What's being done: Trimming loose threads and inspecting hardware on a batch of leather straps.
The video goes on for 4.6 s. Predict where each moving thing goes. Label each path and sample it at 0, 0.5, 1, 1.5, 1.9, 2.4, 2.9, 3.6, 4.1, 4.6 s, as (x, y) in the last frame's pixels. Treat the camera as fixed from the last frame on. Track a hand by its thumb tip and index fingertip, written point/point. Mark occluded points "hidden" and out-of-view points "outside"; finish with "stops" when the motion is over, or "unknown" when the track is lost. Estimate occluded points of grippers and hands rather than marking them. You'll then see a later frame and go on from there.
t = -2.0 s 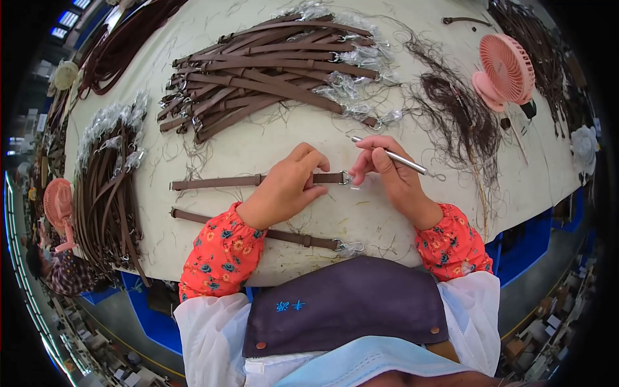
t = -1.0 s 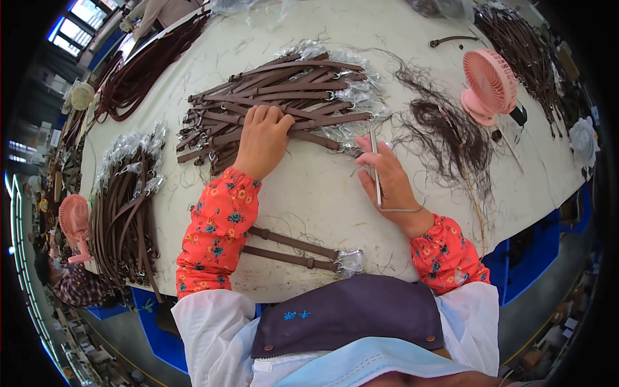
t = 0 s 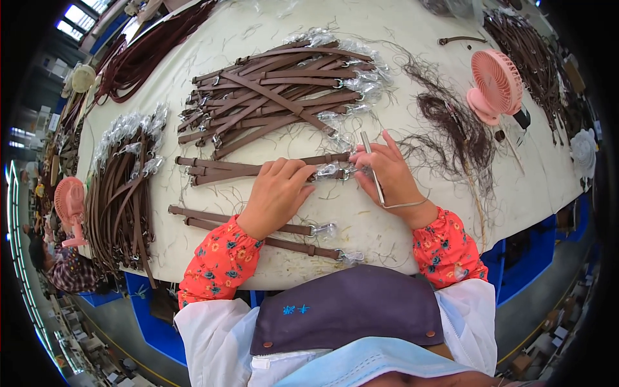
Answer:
silver pen-shaped thread burner: (372, 168) (385, 159) (366, 193) (393, 173) (386, 174) (388, 171) (379, 180) (381, 178) (389, 172) (387, 172)
brown leather strap with metal clasps: (251, 169) (272, 183) stops
brown leather strap with metal clasps: (271, 168) (284, 172) stops
left hand: (307, 188)/(311, 173) (338, 206)/(343, 188) (316, 195)/(313, 187) (332, 202)/(339, 185) (341, 200)/(348, 194) (330, 191)/(328, 188) (329, 192)/(328, 189) (327, 199)/(326, 191) (337, 195)/(340, 184) (333, 189)/(332, 186)
right hand: (362, 173)/(360, 163) (371, 156)/(372, 149) (359, 199)/(355, 196) (374, 183)/(371, 169) (374, 172)/(364, 155) (372, 172)/(361, 178) (362, 183)/(354, 189) (362, 181)/(354, 188) (374, 171)/(362, 180) (372, 171)/(362, 181)

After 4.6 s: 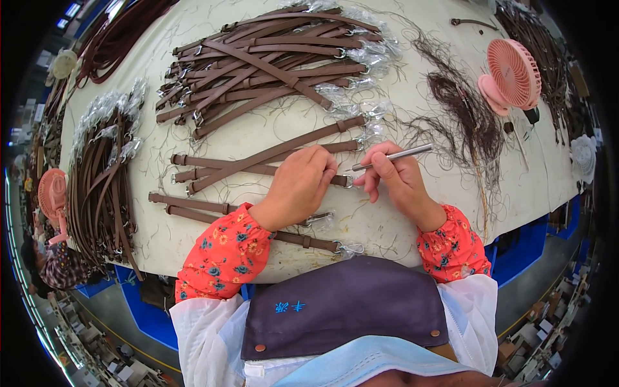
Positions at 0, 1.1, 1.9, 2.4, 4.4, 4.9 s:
silver pen-shaped thread burner: (394, 157) (392, 159) (382, 163) (387, 161) (380, 166) (382, 164)
left hand: (330, 171)/(329, 167) (333, 177)/(331, 175) (332, 178)/(329, 174) (304, 148)/(301, 141) (322, 180)/(321, 175) (324, 175)/(327, 167)
right hand: (377, 154)/(364, 164) (378, 156)/(363, 168) (365, 165)/(356, 181) (370, 161)/(358, 175) (362, 167)/(352, 176) (364, 163)/(353, 171)

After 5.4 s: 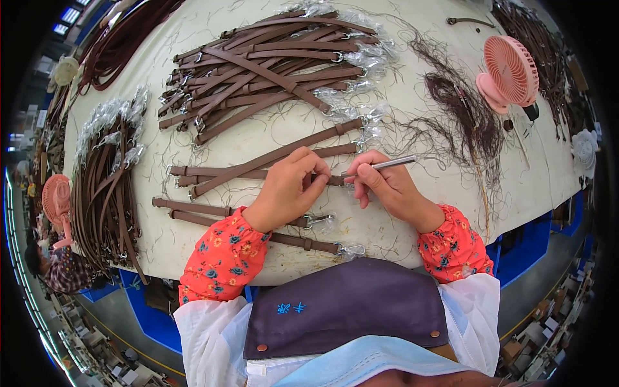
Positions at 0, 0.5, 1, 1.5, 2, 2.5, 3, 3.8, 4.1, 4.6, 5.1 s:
silver pen-shaped thread burner: (379, 165) (395, 162) (391, 165) (388, 164) (378, 169) (380, 168) (378, 170) (377, 170) (380, 169) (379, 168) (387, 166)
brown leather strap with metal clasps: (256, 174) (254, 188) stops
brown leather strap with metal clasps: (266, 164) (266, 164) (257, 179) stops
left hand: (324, 178)/(324, 174) (322, 189)/(326, 182) (309, 184)/(318, 169) (325, 178)/(328, 173) (319, 182)/(318, 177) (320, 200)/(318, 195) (322, 186)/(319, 178) (322, 184)/(320, 180) (319, 192)/(315, 188) (315, 183)/(316, 176) (322, 188)/(321, 175)
right hand: (363, 166)/(352, 173) (376, 161)/(362, 162) (372, 162)/(362, 152) (373, 165)/(356, 161) (362, 169)/(350, 174) (362, 168)/(351, 173) (361, 171)/(349, 179) (361, 172)/(350, 181) (362, 171)/(351, 178) (363, 170)/(351, 176) (371, 166)/(356, 165)

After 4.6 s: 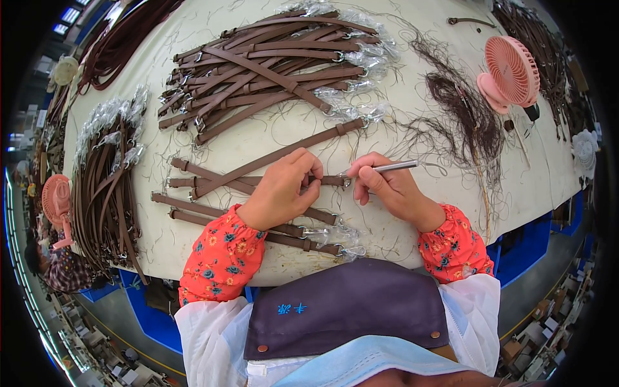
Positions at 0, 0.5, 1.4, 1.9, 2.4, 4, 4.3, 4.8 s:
silver pen-shaped thread burner: (380, 168) (388, 166) (393, 155) (397, 150) (384, 164) stops
left hand: (316, 184)/(316, 176) (323, 188)/(321, 175) (330, 187)/(338, 181) (336, 188)/(346, 182) (327, 181)/(324, 177) (330, 175)/(326, 173) stops
right hand: (364, 170)/(351, 176) (372, 166)/(357, 165) (383, 150)/(363, 152) (388, 143)/(367, 148) (368, 163)/(357, 177) stops

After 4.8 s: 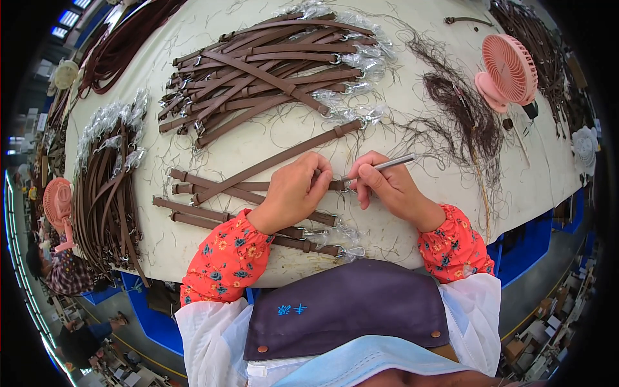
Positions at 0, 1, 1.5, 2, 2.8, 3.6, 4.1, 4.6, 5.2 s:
silver pen-shaped thread burner: (379, 166) (384, 159) (390, 158) (389, 155) (380, 164) (381, 163) (385, 160) (388, 157) (396, 151)
brown leather strap with metal clasps: (277, 159) (262, 174) (260, 186) stops
left hand: (327, 174)/(325, 173) (283, 164)/(292, 156) (334, 186)/(341, 175) (333, 180)/(332, 175) (327, 176)/(325, 174) (326, 172)/(324, 169) (327, 173)/(324, 170) (320, 184)/(320, 172) (325, 179)/(333, 168)
right hand: (363, 166)/(352, 177) (368, 156)/(361, 149) (377, 156)/(360, 140) (377, 152)/(357, 151) (367, 164)/(353, 175) (369, 159)/(354, 171) unknown

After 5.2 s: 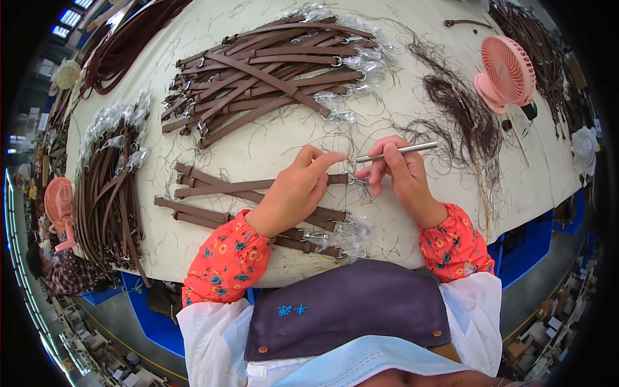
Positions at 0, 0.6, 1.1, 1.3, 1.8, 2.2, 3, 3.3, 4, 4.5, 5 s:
silver pen-shaped thread burner: (397, 152) (384, 163) (382, 164) (382, 164) (394, 156) (384, 162) (381, 163) (389, 167) (388, 158) (369, 169) (382, 161)
brown leather strap with metal clasps: (261, 185) (261, 186) (261, 185) (261, 185) (262, 187) (262, 188) (262, 188) (260, 205) stops
brown leather strap with metal clasps: (269, 78) (269, 78) (269, 78) (269, 78) (269, 78) (269, 78) (269, 78) (269, 78) (278, 102) (258, 166) (264, 173)
left hand: (327, 179)/(335, 169) (327, 173)/(325, 171) (329, 176)/(327, 174) (329, 176)/(327, 175) (338, 180)/(337, 176) (331, 174)/(329, 171) (331, 174)/(327, 171) (321, 193)/(325, 189) (303, 118)/(306, 110) (291, 164)/(288, 157) (334, 186)/(340, 165)
right hand: (390, 145)/(371, 155) (370, 162)/(359, 178) (369, 162)/(359, 181) (369, 162)/(359, 181) (387, 147)/(369, 163) (374, 157)/(361, 174) (368, 161)/(357, 178) (371, 167)/(363, 172) (364, 155)/(370, 145) (352, 176)/(356, 170) (370, 160)/(366, 155)

